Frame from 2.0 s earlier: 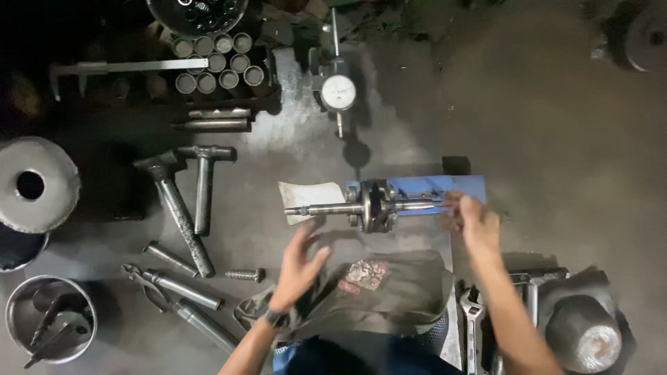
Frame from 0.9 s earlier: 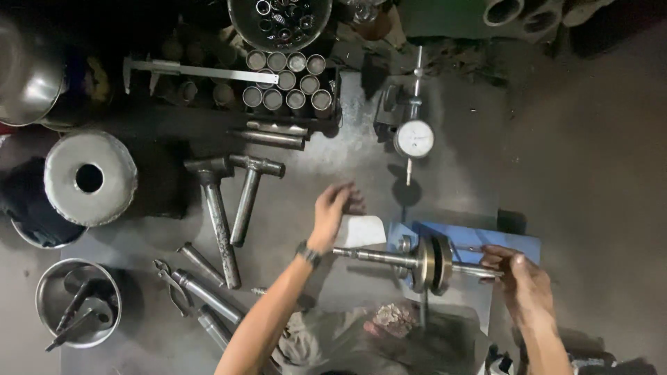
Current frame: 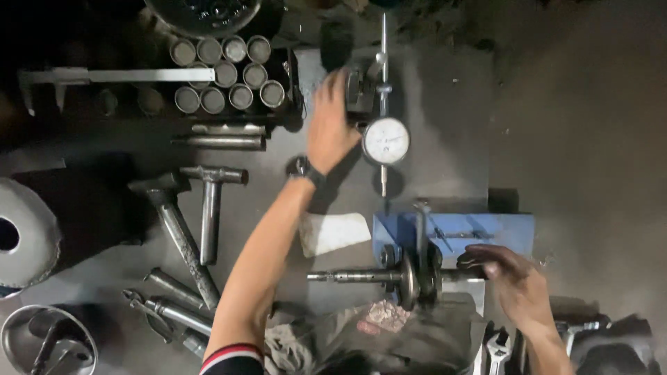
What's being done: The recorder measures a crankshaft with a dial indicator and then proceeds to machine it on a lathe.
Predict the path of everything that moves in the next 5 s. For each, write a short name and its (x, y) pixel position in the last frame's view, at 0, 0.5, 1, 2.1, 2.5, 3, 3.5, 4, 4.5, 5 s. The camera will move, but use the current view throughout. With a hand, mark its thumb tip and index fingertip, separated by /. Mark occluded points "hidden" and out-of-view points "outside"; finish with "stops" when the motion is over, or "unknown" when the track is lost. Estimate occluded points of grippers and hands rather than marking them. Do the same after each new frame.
dial indicator on magnetic stand: (382, 117) (353, 166) (318, 203) (315, 227) (328, 193) (308, 228) (315, 209) (319, 200) (320, 197) (323, 191)
left hand: (362, 122)/(340, 70) (335, 153)/(341, 111) (320, 178)/(315, 131) (319, 230)/(311, 203) (321, 186)/(313, 171) (304, 185)/(323, 176) (334, 171)/(337, 179) (336, 172)/(339, 178) (335, 174)/(340, 177) (305, 245)/(323, 245)
right hand: (484, 261)/(474, 249) (517, 280)/(514, 269) outside (357, 279)/(350, 263) (356, 287)/(353, 273) (355, 314)/(348, 278) (364, 294)/(356, 269) (349, 317)/(340, 299) (345, 318)/(337, 301) (368, 320)/(360, 304)

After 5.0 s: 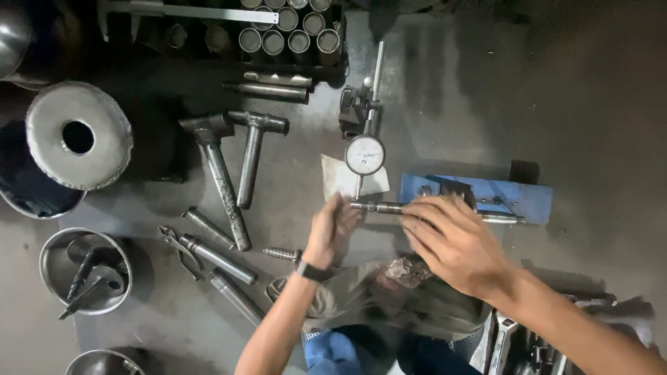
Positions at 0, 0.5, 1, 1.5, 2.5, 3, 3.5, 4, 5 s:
steel crankshaft with connecting rod: (446, 210) (453, 222) stops
dial indicator on magnetic stand: (368, 132) (368, 132) (360, 130) (354, 133) (364, 138) (367, 140) stops
left hand: (337, 196)/(352, 199) (336, 202)/(345, 194) (324, 127)/(335, 135) (327, 137)/(340, 137) (339, 129)/(343, 92) (336, 130)/(343, 92) (349, 136)/(342, 92) (343, 135)/(344, 92) (343, 137)/(345, 92)
right hand: (410, 237)/(405, 220) (445, 229)/(443, 218) (519, 237)/(518, 228) (494, 232)/(496, 216) (503, 214)/(496, 225) (506, 214)/(499, 224) (500, 226)/(497, 226) (503, 230)/(498, 207) (504, 223)/(496, 216)

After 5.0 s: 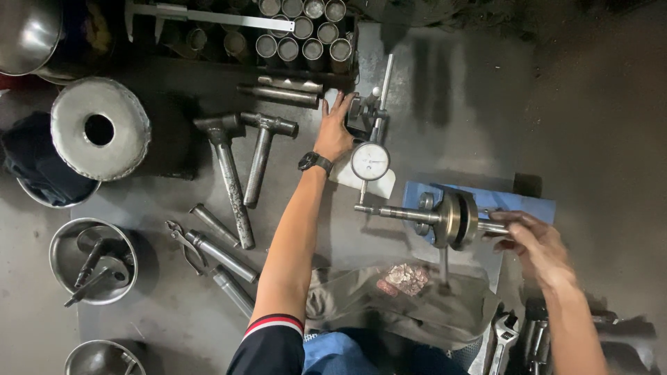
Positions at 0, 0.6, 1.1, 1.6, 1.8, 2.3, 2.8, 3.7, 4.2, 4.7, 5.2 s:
left hand: (350, 136)/(354, 93) (345, 130)/(353, 92) (348, 137)/(355, 92) (359, 143)/(345, 94) (364, 206)/(363, 197) (424, 229)/(419, 206) (426, 232)/(416, 199) stops
right hand: (506, 227)/(498, 220) (503, 232)/(500, 225) (517, 221)/(501, 217) (504, 230)/(500, 225) (501, 230)/(501, 217) (505, 210)/(490, 221) (494, 230)/(493, 213) (500, 226)/(496, 215) (521, 213)/(500, 211) (500, 227)/(498, 222) (518, 215)/(501, 204)

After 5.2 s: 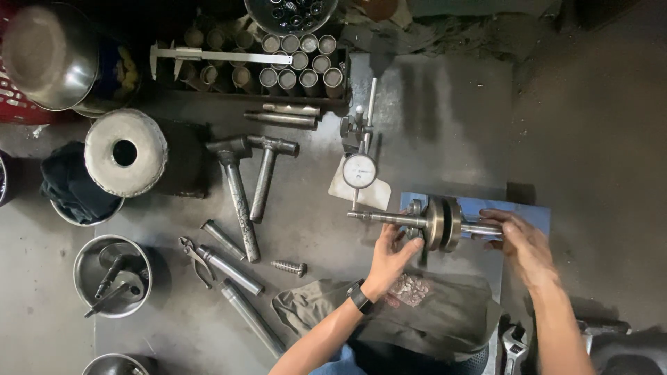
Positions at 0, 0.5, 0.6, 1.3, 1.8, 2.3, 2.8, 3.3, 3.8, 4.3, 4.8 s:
steel crankshaft with connecting rod: (442, 224) (462, 252) (487, 291) (603, 292) outside outside (550, 298) (452, 237) (440, 229) stops
left hand: (420, 241)/(407, 210) (412, 250)/(409, 238) (458, 272)/(449, 253) outside outside (663, 344)/(653, 320) (486, 279)/(493, 258) (408, 239)/(408, 226) (402, 235)/(403, 230) (414, 244)/(403, 214) (421, 244)/(410, 215)
right hand: (504, 223)/(490, 214) (524, 264)/(520, 253) (547, 295)/(533, 276) (627, 321)/(594, 286) outside outside (552, 360)/(596, 258) (497, 255)/(499, 234) (476, 243)/(476, 225) (496, 230)/(489, 226) (492, 233)/(490, 236)

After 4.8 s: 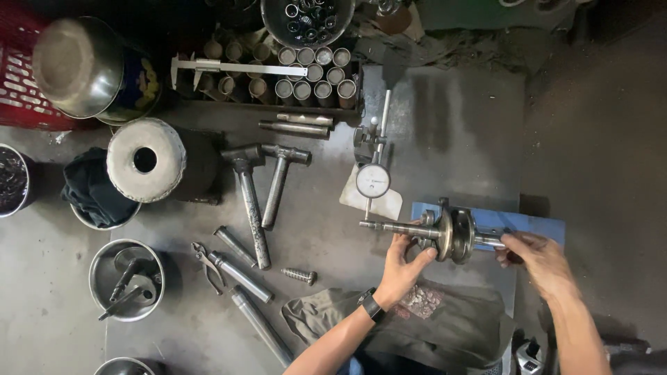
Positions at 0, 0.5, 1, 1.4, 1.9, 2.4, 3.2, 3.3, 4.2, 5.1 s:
left hand: (433, 251)/(422, 222) (434, 252)/(424, 222) (434, 251)/(424, 225) (435, 252)/(425, 225) (434, 252)/(426, 226) (434, 251)/(426, 230) (434, 251)/(425, 229) (434, 251)/(426, 230) (433, 251)/(425, 230) (407, 239)/(406, 243)
right hand: (505, 241)/(502, 245) (513, 234)/(502, 244) (500, 255)/(501, 238) (503, 244)/(503, 249) (507, 237)/(499, 242) (511, 236)/(502, 241) (508, 233)/(502, 241) (502, 239)/(500, 244) (500, 248)/(499, 242) (505, 245)/(501, 240)

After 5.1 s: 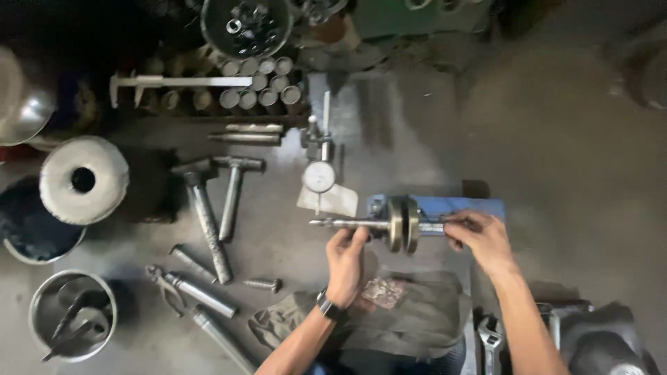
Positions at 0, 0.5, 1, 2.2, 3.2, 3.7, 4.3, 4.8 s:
steel crankshaft with connecting rod: (402, 224) (479, 279) (643, 328) (503, 285) (395, 226) stops
left hand: (362, 233)/(362, 238) (479, 224)/(499, 238) outside (451, 270)/(453, 254) (358, 235)/(359, 223) (376, 246)/(363, 219) (379, 245)/(369, 221) (379, 246)/(371, 223)
right hand: (449, 227)/(446, 223) (544, 269)/(470, 230) (652, 350)/(650, 342) (515, 335)/(547, 242) (430, 235)/(431, 218) (451, 225)/(445, 227) (447, 235)/(446, 228) (448, 226)/(446, 234)

